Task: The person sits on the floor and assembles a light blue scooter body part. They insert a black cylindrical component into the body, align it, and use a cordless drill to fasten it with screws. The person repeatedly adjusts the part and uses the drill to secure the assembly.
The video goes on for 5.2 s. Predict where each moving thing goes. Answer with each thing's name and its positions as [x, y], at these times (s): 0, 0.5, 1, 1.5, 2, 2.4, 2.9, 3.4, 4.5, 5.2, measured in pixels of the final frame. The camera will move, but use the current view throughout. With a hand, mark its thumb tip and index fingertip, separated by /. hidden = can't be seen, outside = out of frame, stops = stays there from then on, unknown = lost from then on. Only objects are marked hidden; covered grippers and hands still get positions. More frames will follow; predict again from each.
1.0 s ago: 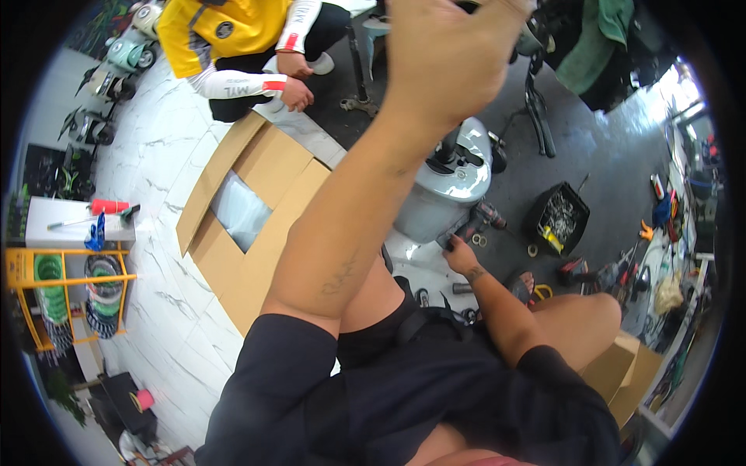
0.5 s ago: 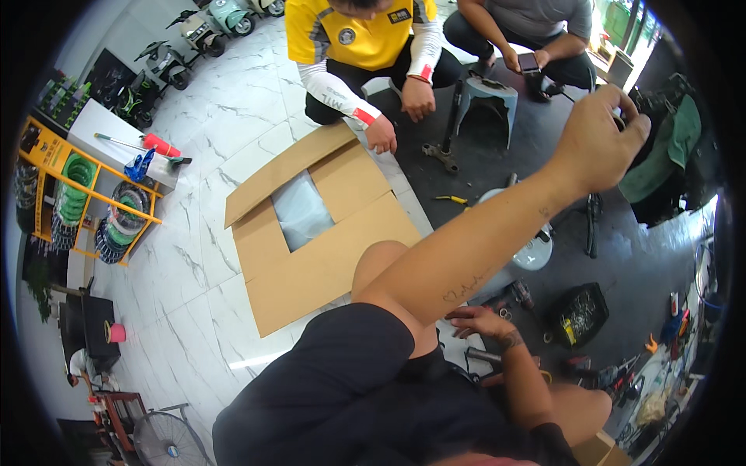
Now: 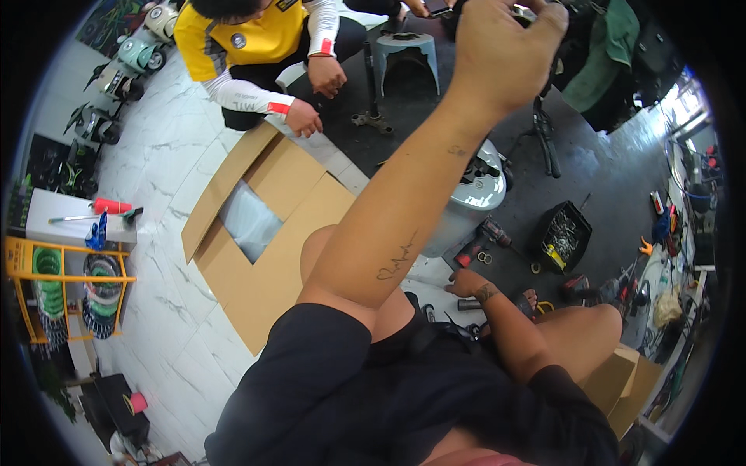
left hand: [562, 17]/[556, 27] [540, 4]/[536, 15] outside/[526, 14] [531, 6]/[532, 19] [547, 4]/[535, 11] outside/[528, 13] outside/[527, 12] outside/[531, 15] [531, 1]/[529, 16] [530, 10]/[529, 22]
right hand: [442, 287]/[446, 281] [448, 284]/[453, 277] [453, 277]/[456, 273] [463, 256]/[468, 252] [541, 217]/[547, 209] [431, 276]/[423, 255] [451, 285]/[452, 274] [423, 274]/[419, 250] [458, 267]/[462, 264] [459, 278]/[464, 275]

